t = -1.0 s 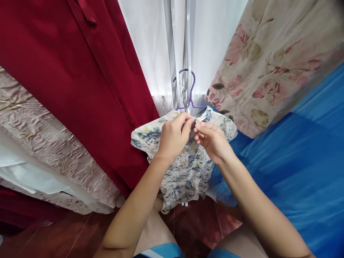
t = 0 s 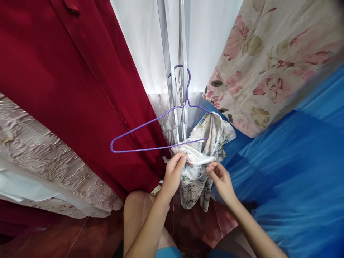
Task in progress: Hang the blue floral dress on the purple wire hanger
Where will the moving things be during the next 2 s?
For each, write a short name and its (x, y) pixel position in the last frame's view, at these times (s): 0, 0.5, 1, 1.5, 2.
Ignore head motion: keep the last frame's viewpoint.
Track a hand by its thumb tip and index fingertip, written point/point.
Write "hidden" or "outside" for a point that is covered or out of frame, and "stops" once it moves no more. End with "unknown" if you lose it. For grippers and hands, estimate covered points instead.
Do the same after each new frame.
blue floral dress: (202, 159) (205, 173) (193, 208) (197, 195) (170, 161)
left hand: (187, 157)/(189, 161) (208, 186)/(212, 187) (191, 191)/(192, 173) (162, 189)/(161, 190) (136, 131)/(143, 124)
right hand: (208, 168)/(209, 167) (199, 164)/(196, 182) (213, 206)/(202, 198) (220, 159)/(226, 160) (206, 144)/(205, 144)

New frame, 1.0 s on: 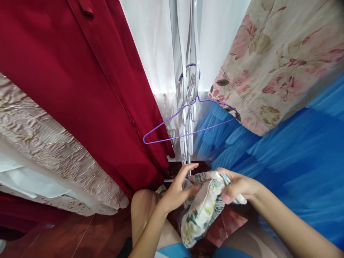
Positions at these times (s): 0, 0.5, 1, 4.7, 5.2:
blue floral dress: (204, 204) (207, 192) (179, 158) (170, 173) (176, 158)
purple wire hanger: (196, 108) (196, 108) (196, 108) hidden (186, 110)
left hand: (200, 188)/(200, 171) (171, 186)/(169, 187) (148, 129)/(154, 123) unknown
right hand: (225, 202)/(214, 194) (231, 156)/(236, 157) (213, 142)/(213, 142) (199, 178)/(196, 184) (198, 191)/(198, 202)

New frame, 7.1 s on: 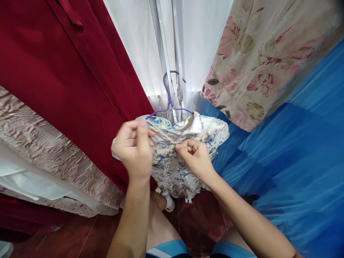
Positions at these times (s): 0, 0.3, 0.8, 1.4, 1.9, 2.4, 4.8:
blue floral dress: (173, 156) (167, 152) (186, 180) (206, 217) (196, 172) (174, 153) hidden
left hand: (147, 124)/(150, 126) (93, 137)/(97, 144) (168, 158)/(171, 162) (208, 206)/(211, 184) (166, 171)/(165, 173) (121, 137)/(131, 132) unknown
right hand: (176, 147)/(181, 155) (180, 165)/(186, 174) (187, 172)/(188, 185) (209, 227)/(211, 220) (208, 119)/(211, 123) (199, 125)/(193, 119) unknown

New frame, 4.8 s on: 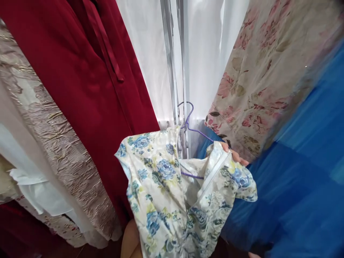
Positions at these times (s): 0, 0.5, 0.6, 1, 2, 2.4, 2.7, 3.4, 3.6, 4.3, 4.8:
blue floral dress: hidden hidden hidden (180, 192) (180, 193) (182, 189) (184, 187) (192, 180) (190, 178) (186, 180) (189, 188)

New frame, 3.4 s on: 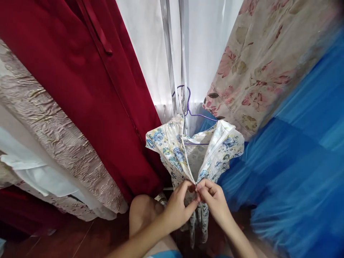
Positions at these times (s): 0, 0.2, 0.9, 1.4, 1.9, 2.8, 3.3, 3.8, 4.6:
blue floral dress: (191, 158) (189, 156) (186, 157) (190, 163) (192, 156) (204, 183) (204, 195) (215, 219) (179, 176)
left hand: (196, 199)/(196, 193) (196, 190)/(194, 191) (197, 196)/(196, 199) (189, 130)/(190, 133) (145, 140)/(147, 147) (201, 176)/(205, 183) (197, 188)/(202, 176) (209, 207)/(212, 186) (137, 152)/(144, 151)
right hand: (198, 185)/(199, 195) (199, 182)/(200, 192) (193, 121)/(193, 130) (193, 138)/(195, 144) (195, 165)/(198, 171) unknown

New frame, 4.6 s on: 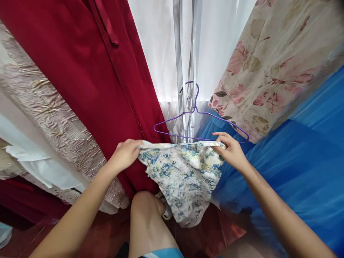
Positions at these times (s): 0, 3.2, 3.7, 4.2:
blue floral dress: (183, 176) hidden (174, 172) (176, 173)
purple wire hanger: (196, 117) hidden hidden (183, 119)
right hand: (213, 146)/(217, 149) (188, 227)/(182, 230) (194, 193)/(194, 195) (196, 196)/(199, 205)

